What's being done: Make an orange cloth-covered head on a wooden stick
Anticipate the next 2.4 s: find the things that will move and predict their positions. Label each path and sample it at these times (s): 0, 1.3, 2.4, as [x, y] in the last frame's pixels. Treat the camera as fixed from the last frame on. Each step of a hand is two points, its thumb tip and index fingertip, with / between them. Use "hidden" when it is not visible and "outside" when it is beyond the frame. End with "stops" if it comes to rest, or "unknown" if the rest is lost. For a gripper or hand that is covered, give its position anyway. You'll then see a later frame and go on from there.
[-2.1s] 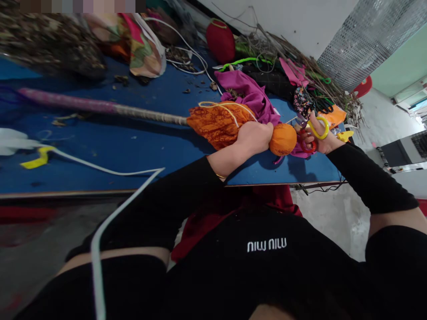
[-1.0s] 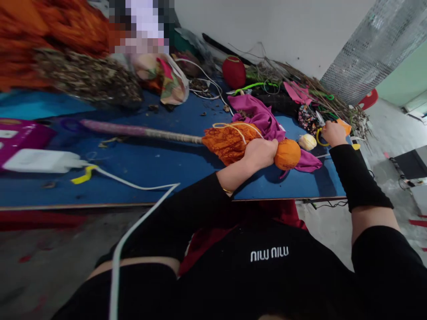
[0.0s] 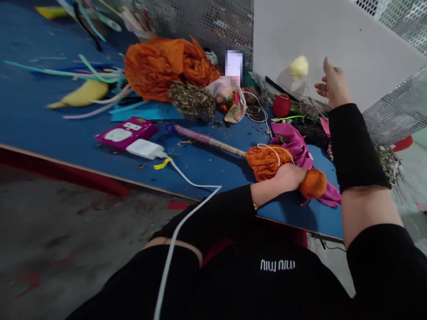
wooden stick with orange cloth head: [266, 161] [273, 176] [305, 165]
pale yellow yarn ball: [299, 68] [270, 110] [270, 110]
piece of pale yellow string: [275, 151] [305, 162] [354, 174]
left hand: [300, 175]/[300, 175] [304, 206]/[303, 205] [352, 158]/[348, 152]
right hand: [323, 64]/[320, 73] [318, 160]/[317, 161] [372, 166]/[366, 167]

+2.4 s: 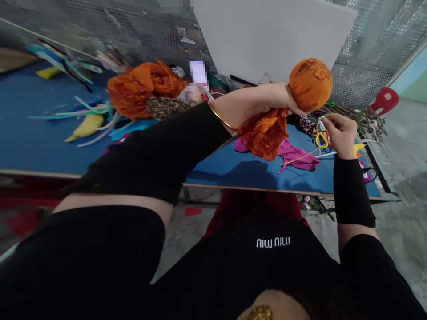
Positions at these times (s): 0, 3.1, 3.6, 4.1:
wooden stick with orange cloth head: [265, 133] [265, 144] [260, 144] [256, 144]
piece of pale yellow string: [318, 133] [298, 136] [296, 151] [291, 143]
left hand: [302, 116]/[299, 112] [290, 130]/[289, 128] unknown
right hand: [321, 118]/[321, 122] [305, 142]/[298, 144] [308, 138]/[303, 150] [295, 126]/[295, 138]

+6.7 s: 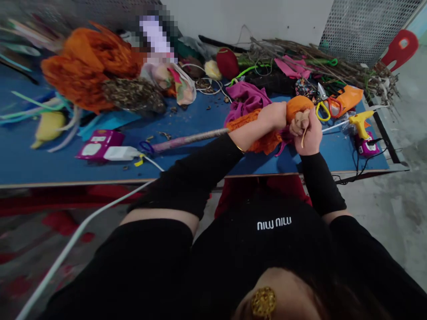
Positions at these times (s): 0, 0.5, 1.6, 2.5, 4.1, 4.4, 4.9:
wooden stick with orange cloth head: [262, 140] [248, 127] [250, 123] [242, 128] [237, 121] [238, 124] [236, 104]
piece of pale yellow string: [304, 137] [288, 132] [293, 126] [290, 149] hidden hidden hidden
left hand: [289, 122]/[286, 113] [288, 124]/[285, 118] [285, 132]/[285, 123] [278, 131]/[276, 128] [280, 139]/[280, 140] [278, 146]/[280, 145] unknown
right hand: [311, 108]/[302, 127] [300, 117]/[291, 137] [298, 126]/[292, 120] [278, 114]/[290, 109] [304, 174]/[286, 142] [289, 173]/[285, 152] [360, 99]/[331, 78]

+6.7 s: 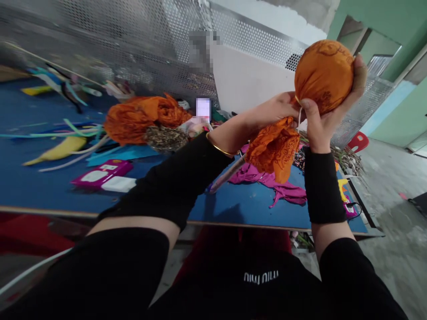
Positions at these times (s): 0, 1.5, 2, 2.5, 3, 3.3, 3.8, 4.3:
wooden stick with orange cloth head: [274, 148] [259, 140] [263, 143] [268, 145] [263, 143] [259, 144] [273, 151] [267, 178]
piece of pale yellow string: hidden [282, 98] [286, 104] [290, 110] [279, 119] [286, 118] [302, 127] [296, 160]
right hand: [305, 97]/[353, 63] [277, 108]/[284, 114] [277, 116]/[279, 124] [282, 129]/[282, 137] [286, 128]/[284, 134] [278, 130]/[274, 143] [313, 148]/[304, 157] [316, 166]/[333, 147]

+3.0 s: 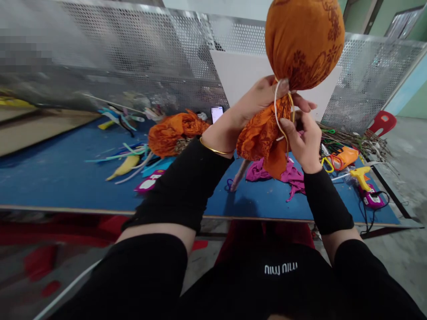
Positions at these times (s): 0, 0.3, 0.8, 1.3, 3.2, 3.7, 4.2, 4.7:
wooden stick with orange cloth head: [266, 138] [260, 139] [277, 145] [277, 172] [271, 202] [265, 184] [266, 186] [269, 191]
piece of pale yellow string: [278, 111] [284, 108] [303, 115] [304, 151] [300, 189] [303, 184] stops
left hand: [291, 76]/[296, 94] [304, 85]/[296, 99] [316, 95]/[315, 100] [315, 151]/[316, 146] [293, 186]/[295, 177] [291, 178]/[291, 175] [294, 181]/[295, 180] [293, 174]/[301, 161]
right hand: [286, 119]/[287, 126] [280, 123]/[279, 136] [319, 135]/[311, 146] [327, 155]/[345, 132] [308, 186]/[307, 197] [307, 167]/[310, 178] [295, 158]/[304, 166] [312, 164]/[308, 177]

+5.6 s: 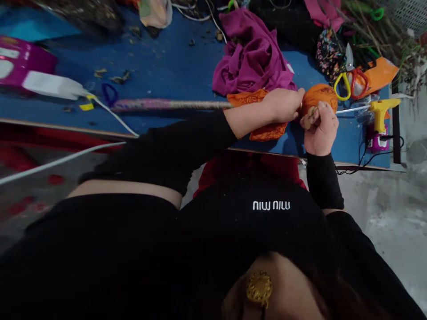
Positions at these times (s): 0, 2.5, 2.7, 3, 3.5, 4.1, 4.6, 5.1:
piece of pale yellow string: [302, 110] [294, 108] [292, 108] [292, 108] [292, 111] [294, 116] [302, 95] [305, 97]
right hand: [322, 97]/[317, 119] [297, 112]/[292, 120] [304, 104]/[300, 116] [304, 98]/[302, 112] [306, 91]/[307, 109] [313, 92]/[318, 105] [326, 94]/[318, 105] [306, 91]/[302, 104]

